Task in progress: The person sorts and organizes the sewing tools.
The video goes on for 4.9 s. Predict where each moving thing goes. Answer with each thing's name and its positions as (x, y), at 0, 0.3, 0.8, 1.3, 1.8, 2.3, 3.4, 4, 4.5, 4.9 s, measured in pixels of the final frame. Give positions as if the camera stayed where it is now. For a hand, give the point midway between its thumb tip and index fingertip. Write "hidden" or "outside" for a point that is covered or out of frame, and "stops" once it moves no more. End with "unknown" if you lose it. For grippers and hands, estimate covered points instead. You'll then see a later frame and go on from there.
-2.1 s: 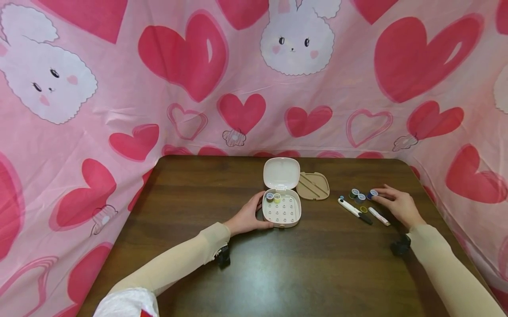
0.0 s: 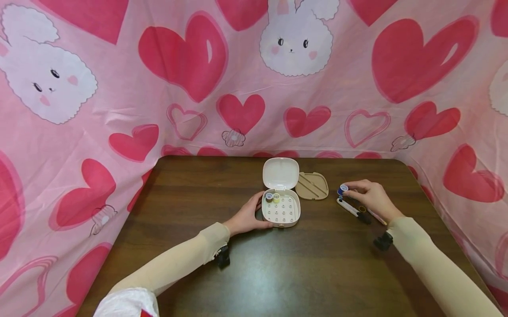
blue thread spool: (342, 189) (335, 189) (324, 191) (313, 191) (302, 193) (294, 195) (286, 197) stops
right hand: (347, 190) (338, 191) (327, 191) (315, 191) (303, 194) (294, 196) (287, 199) stops

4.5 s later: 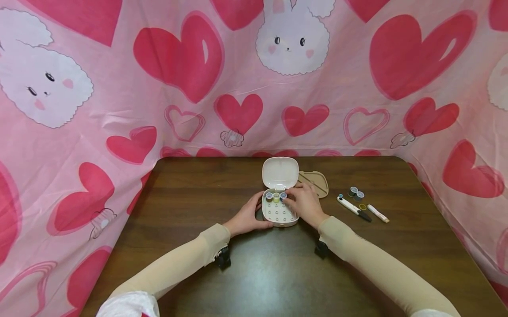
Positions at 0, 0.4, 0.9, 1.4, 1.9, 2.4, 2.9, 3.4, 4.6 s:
right hand: (283, 199) (284, 200) (284, 200) (284, 199) (287, 198) (297, 198) (317, 199) (339, 199) (362, 195)

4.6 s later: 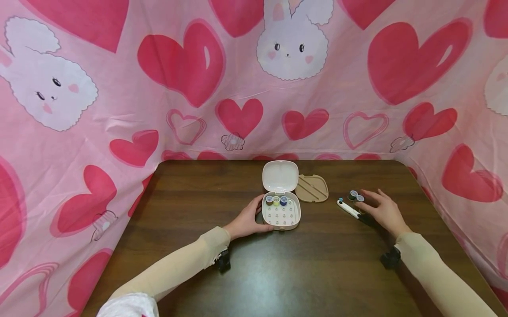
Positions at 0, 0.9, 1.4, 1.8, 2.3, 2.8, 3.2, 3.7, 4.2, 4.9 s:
gray thread spool: (360, 199) (360, 199) (361, 200) (361, 199) (363, 201) (361, 202) (357, 201) (349, 199) (340, 198) (325, 197)
right hand: (362, 198) (362, 199) (363, 200) (363, 201) (365, 201) (364, 202) (361, 202) (354, 201) (345, 200) (329, 199)

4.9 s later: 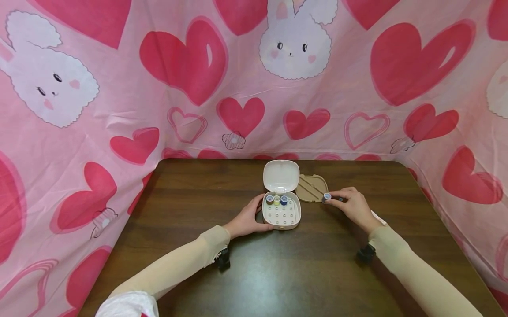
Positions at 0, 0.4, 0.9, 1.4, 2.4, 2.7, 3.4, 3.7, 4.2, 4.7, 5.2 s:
gray thread spool: (326, 197) (318, 196) (306, 194) (297, 194) (291, 198) stops
right hand: (330, 199) (320, 198) (308, 196) (298, 197) (291, 201) stops

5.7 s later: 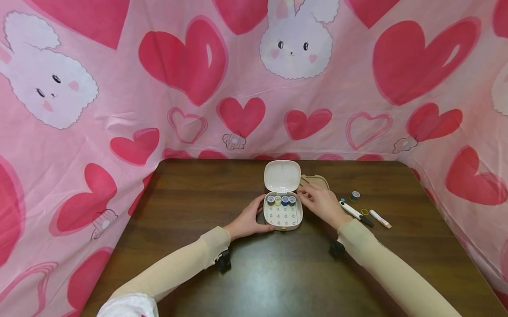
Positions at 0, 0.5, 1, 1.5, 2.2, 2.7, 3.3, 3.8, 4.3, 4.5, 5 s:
right hand: (299, 197) (312, 197) (325, 197) (337, 198) (356, 198) (363, 198) (358, 197) stops

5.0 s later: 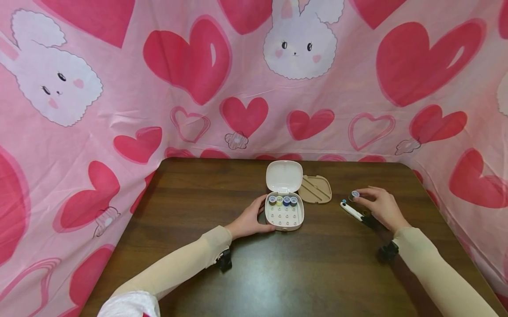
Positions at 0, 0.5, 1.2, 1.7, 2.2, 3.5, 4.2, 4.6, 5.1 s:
dark green thread spool: (354, 195) (344, 196) (333, 197) (324, 197) (314, 200) (291, 204) (281, 207) (276, 206) (273, 207)
right hand: (357, 197) (348, 198) (337, 198) (327, 198) (317, 201) (293, 205) (282, 209) (277, 209) (274, 210)

